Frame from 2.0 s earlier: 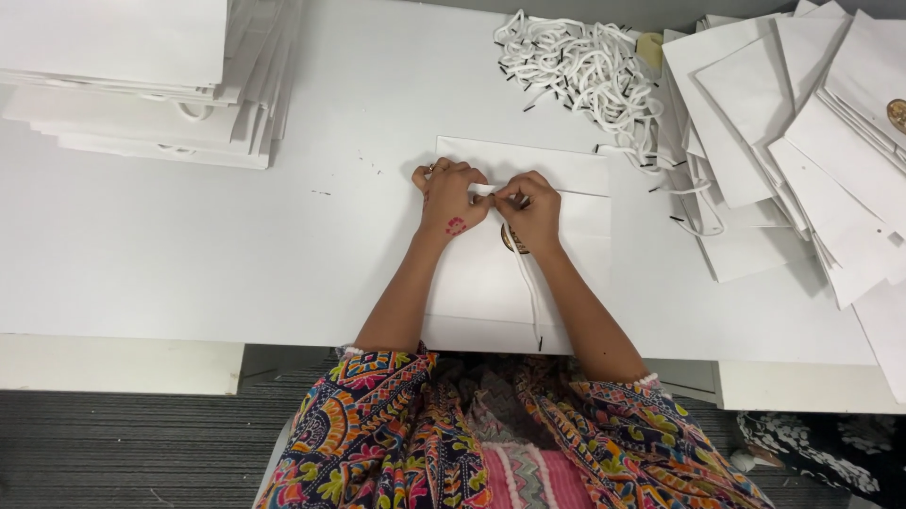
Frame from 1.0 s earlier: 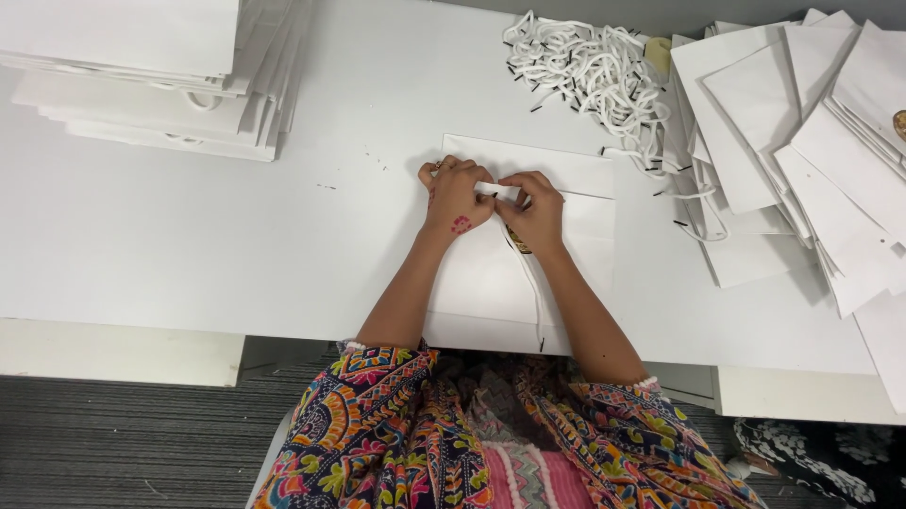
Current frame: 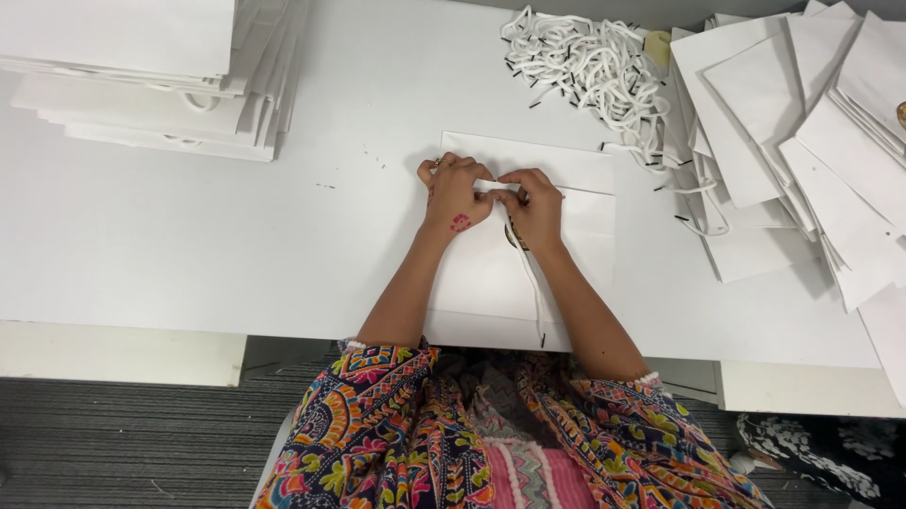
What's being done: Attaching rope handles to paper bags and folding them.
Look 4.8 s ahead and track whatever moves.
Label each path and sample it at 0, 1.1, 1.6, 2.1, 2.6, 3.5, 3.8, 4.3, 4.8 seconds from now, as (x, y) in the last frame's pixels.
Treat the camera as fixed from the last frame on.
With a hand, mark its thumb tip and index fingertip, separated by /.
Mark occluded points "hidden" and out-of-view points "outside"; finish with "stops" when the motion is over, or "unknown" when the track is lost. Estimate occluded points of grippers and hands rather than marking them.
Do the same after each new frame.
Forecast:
white rope handle with black tips: (529, 271) (529, 270) (528, 270) (523, 272) (525, 267) (533, 234) (541, 185) (535, 236) (542, 220)
left hand: (491, 197)/(489, 184) (494, 195)/(489, 185) (501, 199)/(492, 196) (501, 203)/(495, 195) (504, 202)/(495, 190) (518, 196)/(528, 170) (508, 199)/(510, 178) (502, 261)/(517, 265) (522, 198)/(517, 167)
right hand: (494, 193)/(503, 181) (500, 187)/(497, 178) (508, 183)/(503, 180) (507, 188)/(510, 189) (520, 170)/(521, 180) (531, 184)/(530, 203) (594, 154)/(589, 177) (600, 150)/(592, 169) (562, 163)/(568, 156)

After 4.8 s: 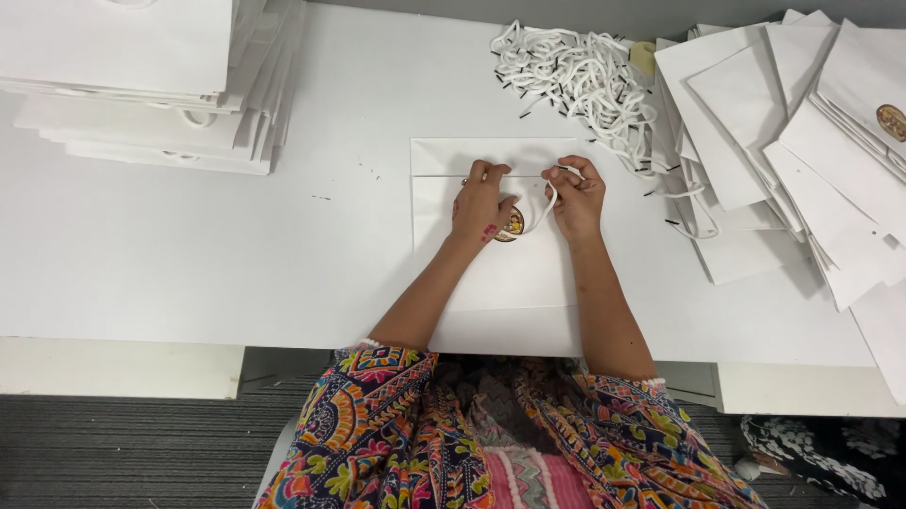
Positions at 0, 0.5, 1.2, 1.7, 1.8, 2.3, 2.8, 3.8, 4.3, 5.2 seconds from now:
white paper bag with round gold logo: (498, 243) (498, 246) (499, 245) (499, 244) (499, 244) (499, 244) (497, 243) (500, 243) (507, 233) (504, 218)
white rope handle with black tips: (535, 223) (536, 227) (530, 237) (529, 239) (528, 238) (528, 239) (528, 241) (548, 283) (521, 237) (509, 233)
left hand: (515, 202)/(509, 172) (531, 194)/(529, 177) (526, 194)/(528, 178) (525, 194)/(532, 184) (525, 193)/(533, 184) (530, 199)/(533, 186) (525, 192)/(527, 194) (558, 289)/(539, 267) (508, 207)/(501, 151) (497, 191)/(483, 172)
right hand: (553, 168)/(559, 161) (562, 175)/(557, 170) (544, 193)/(548, 192) (537, 198)/(547, 191) (537, 197)/(549, 188) (541, 192)/(547, 176) (541, 200)/(536, 190) (553, 185)/(556, 165) (564, 175)/(563, 169) (535, 182)/(558, 194)

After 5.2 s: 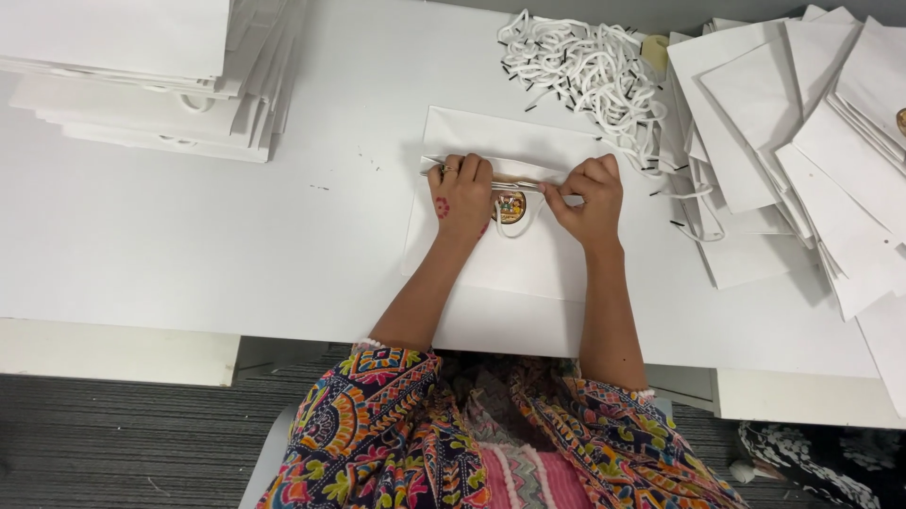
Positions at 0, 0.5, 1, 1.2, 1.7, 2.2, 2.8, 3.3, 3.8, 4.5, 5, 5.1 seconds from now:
white rope handle with black tips: (511, 235) (512, 238) (513, 242) (514, 243) (515, 243) (510, 250) (513, 254) stops
white rope handle with black tips: (631, 158) (631, 158) (624, 147) (619, 149) (589, 136) (537, 150) (535, 160) stops
left hand: (500, 191)/(487, 171) (505, 185)/(477, 182) (479, 181)/(481, 172) (474, 184)/(477, 177) (466, 191)/(472, 180) (469, 189)/(474, 182) (470, 191)/(478, 181) (478, 191)/(480, 182) (488, 190)/(480, 183) (477, 193)/(478, 183) stops
right hand: (540, 184)/(562, 197) (552, 170)/(565, 203) (603, 150)/(606, 132) (602, 146)/(605, 143) (536, 136)/(531, 126) (503, 167)/(488, 163) (501, 168)/(489, 166) (495, 172)/(486, 170) (501, 171)/(490, 169) (495, 186)/(493, 176) stops

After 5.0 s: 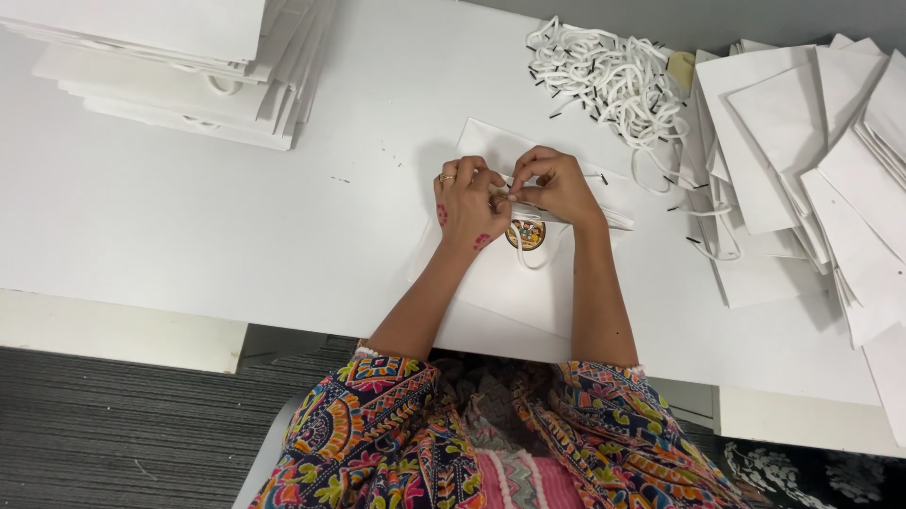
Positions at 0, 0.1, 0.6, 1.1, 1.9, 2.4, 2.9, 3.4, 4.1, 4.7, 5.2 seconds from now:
white paper bag with round gold logo: (527, 229) (527, 229) (526, 229) (526, 231) (523, 234) (524, 233) (507, 214) (502, 217) (501, 217) (501, 216) (497, 239)
white rope handle with black tips: (531, 267) (531, 267) (529, 267) (529, 270) (528, 274) (529, 274) (518, 246) (511, 252) (514, 249) (516, 250) (506, 276)
white rope handle with black tips: (559, 174) (559, 174) (558, 174) (558, 175) (551, 169) (565, 152) (562, 161) (569, 161) (563, 171) (584, 175) (560, 170)
left hand: (498, 200)/(498, 187) (498, 200)/(498, 187) (494, 201)/(497, 187) (494, 204)/(498, 188) (493, 206)/(498, 190) (492, 207)/(498, 187) (469, 194)/(470, 171) (468, 202)/(475, 175) (512, 217)/(537, 189) (512, 207)/(530, 192) (534, 208)/(513, 212)
right hand: (515, 199)/(515, 190) (513, 198)/(514, 189) (517, 193)/(517, 184) (522, 172)/(509, 168) (522, 169)/(519, 163) (572, 155)/(579, 135) (632, 162)/(638, 155) (636, 155)/(624, 162) (583, 152)/(583, 150) (596, 153)/(597, 135) (601, 158)/(603, 151)

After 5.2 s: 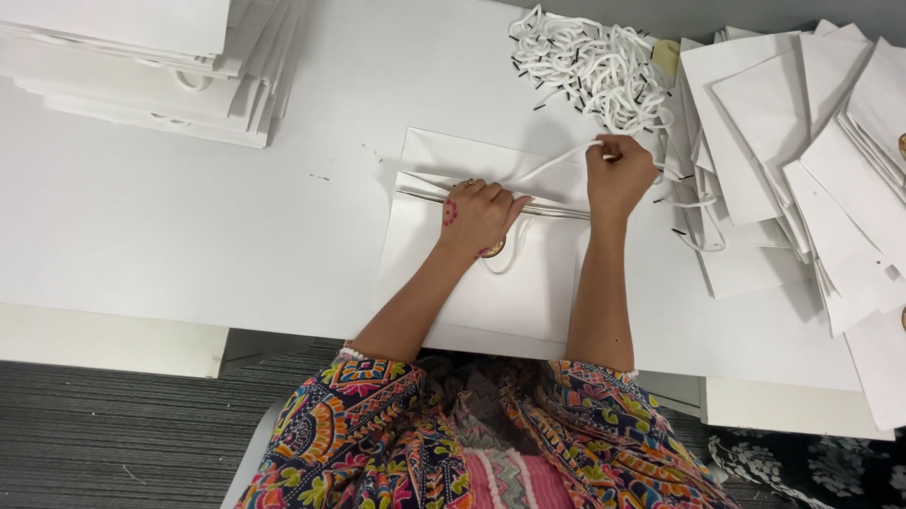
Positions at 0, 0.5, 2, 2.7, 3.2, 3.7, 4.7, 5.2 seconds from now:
white rope handle with black tips: (498, 271) (505, 256) (506, 245) stops
white rope handle with black tips: (551, 163) (534, 156) (531, 165) (533, 167) (533, 165) (530, 165) (534, 161) (535, 157)
left hand: (525, 202)/(504, 206) (514, 212)/(511, 208) (506, 196)/(507, 202) stops
right hand: (592, 150)/(594, 142) (543, 172)/(545, 165) (535, 204)/(535, 196) (530, 205)/(539, 200) (530, 203)/(537, 198) (528, 191)/(540, 193) (540, 197)/(538, 184) (536, 198)/(535, 182)

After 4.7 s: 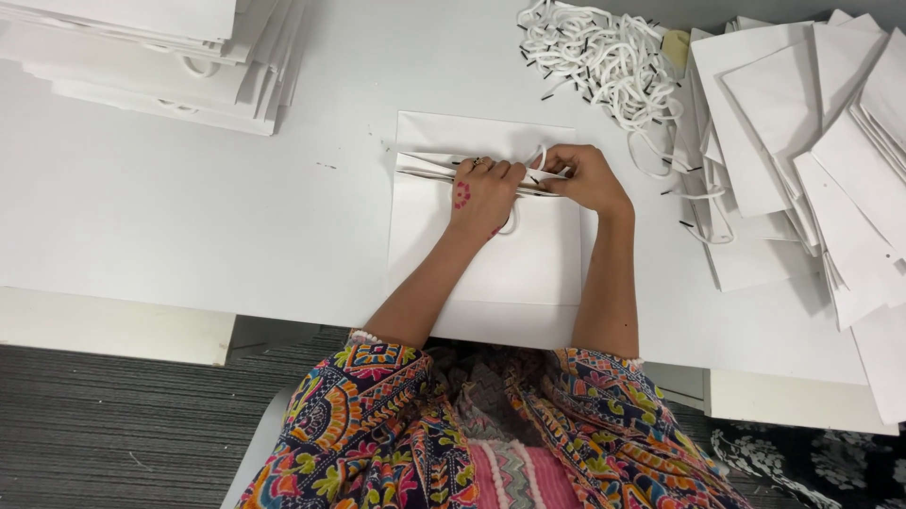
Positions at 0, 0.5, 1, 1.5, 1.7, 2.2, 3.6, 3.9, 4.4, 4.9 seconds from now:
white paper bag with round gold logo: (486, 219) (487, 218) (487, 218) (486, 219) (487, 218) (486, 219) (486, 223) (486, 224) (483, 225) (488, 184)
white rope handle with black tips: (510, 232) (511, 231) (511, 231) (510, 233) (511, 231) (511, 231) (506, 229) (506, 229) (503, 230) (506, 196)
white rope handle with black tips: (539, 148) (540, 145) (536, 139) (537, 141) (541, 141) (540, 135) (520, 132) (519, 131) (512, 125) (513, 86)
left hand: (510, 186)/(512, 180) (511, 187)/(514, 186) (511, 186)/(515, 185) (512, 188)/(514, 188) (511, 188)/(514, 188) (511, 187)/(516, 186) (498, 164)/(484, 141) (503, 175)/(482, 154) (501, 170)/(479, 136) (472, 146)/(454, 115)
right hand: (544, 186)/(542, 172) (540, 187)/(539, 171) (536, 184)/(531, 172) (543, 160)/(534, 155) (541, 161)/(532, 159) (550, 145)/(544, 149) (548, 145)/(554, 136) (539, 156)/(553, 140) (540, 144)/(575, 161) (562, 146)/(575, 123)

